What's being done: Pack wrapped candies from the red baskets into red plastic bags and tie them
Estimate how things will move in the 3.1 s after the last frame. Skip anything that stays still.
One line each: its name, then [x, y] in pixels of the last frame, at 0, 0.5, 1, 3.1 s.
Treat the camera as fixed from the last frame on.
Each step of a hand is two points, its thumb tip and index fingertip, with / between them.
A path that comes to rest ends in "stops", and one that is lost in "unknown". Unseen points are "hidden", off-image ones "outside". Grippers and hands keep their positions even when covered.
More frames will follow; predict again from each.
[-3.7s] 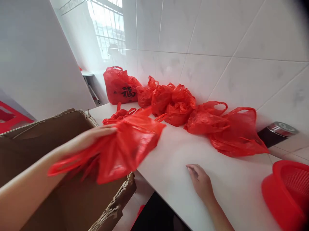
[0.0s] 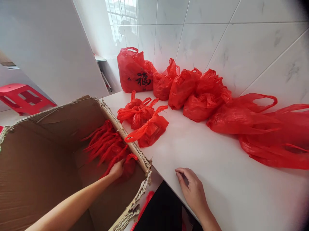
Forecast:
small tied red bag: [124, 168] [123, 165] [122, 162] hidden
small tied red bag: [152, 130] [152, 130] [152, 130] [122, 167]
right hand: [179, 174]/[175, 173] [148, 204]/[149, 173] [151, 189]/[144, 175] [153, 183]/[145, 174]

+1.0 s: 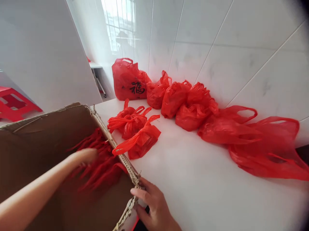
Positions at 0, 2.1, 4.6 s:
small tied red bag: [143, 141] [111, 181] hidden
left hand: [103, 142]/[101, 140] [126, 176]/[126, 172] [117, 152]/[118, 149]
right hand: [139, 206]/[132, 190] [142, 199]/[133, 189] [142, 198]/[133, 189]

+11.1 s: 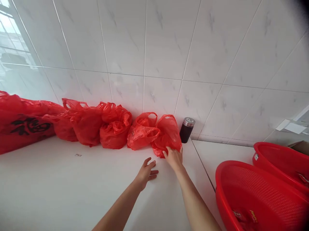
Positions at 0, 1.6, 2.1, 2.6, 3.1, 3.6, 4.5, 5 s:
open red plastic bag: hidden [226, 171] [157, 195] [160, 204] [160, 204] [160, 204] [160, 204] [155, 214]
red bag of spare bags: [168, 136] [176, 146] [176, 146] [167, 152] [180, 154] [173, 155] [167, 155] [165, 155]
crumpled empty red bags: hidden hidden hidden hidden hidden [189, 185] [189, 159] [192, 174]
left hand: [155, 159]/[152, 158] [155, 145]/[153, 142] [149, 185]/[149, 178] [154, 149]/[152, 146] [152, 142]/[156, 144] [157, 138]/[157, 138] [150, 226]/[146, 205] outside/[139, 215]
right hand: [164, 151]/[165, 147] [258, 182]/[247, 163] [195, 156]/[193, 144] [160, 151]/[161, 146] [180, 152]/[178, 146] [189, 161]/[193, 164] [178, 158]/[178, 157] [164, 183]/[167, 165]

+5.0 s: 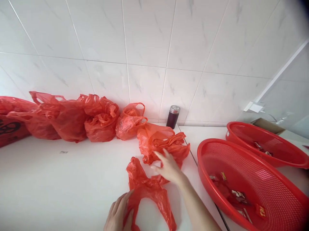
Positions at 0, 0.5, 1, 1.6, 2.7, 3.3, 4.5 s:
open red plastic bag: [146, 188] [139, 187] [131, 185] [134, 203] [150, 199] [158, 218] [164, 216]
red bag of spare bags: [154, 140] [152, 126] [154, 128] stops
crumpled empty red bags: [176, 152] [165, 135] [167, 152] stops
red plastic basket: [250, 186] [250, 186] [250, 186] [250, 186] [250, 186] [235, 176] [210, 166]
red candy with gold lettering: [261, 210] [261, 210] [261, 210] [261, 210] [261, 210] [261, 210] [204, 153]
right hand: [153, 163]/[155, 149] [153, 137]/[151, 134] [149, 182]/[138, 174] [161, 182]/[157, 182] [190, 218]/[165, 186] [203, 185]/[201, 173] [202, 151]/[199, 148]

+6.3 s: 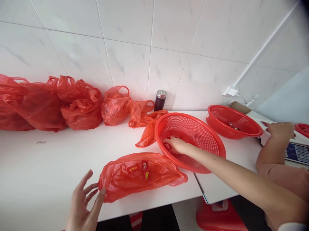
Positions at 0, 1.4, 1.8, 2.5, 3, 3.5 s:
open red plastic bag: [140, 175] [140, 178] [140, 178] [131, 178] [119, 188] [104, 189]
yellow-edged dark candy: [146, 174] [146, 174] [146, 174] [146, 174] [143, 185] hidden
small red and white candy: [168, 146] [172, 135] [180, 130] [147, 162] hidden hidden
left hand: [105, 188]/[90, 171] [109, 182]/[108, 171] [108, 182]/[107, 173] [103, 184]/[107, 182] [59, 187]/[64, 187] [60, 155]/[54, 132]
right hand: [170, 147]/[166, 145] [173, 139]/[170, 128] [176, 130]/[174, 127] [149, 169]/[147, 165] [166, 197]/[160, 181] [170, 132]/[157, 133]

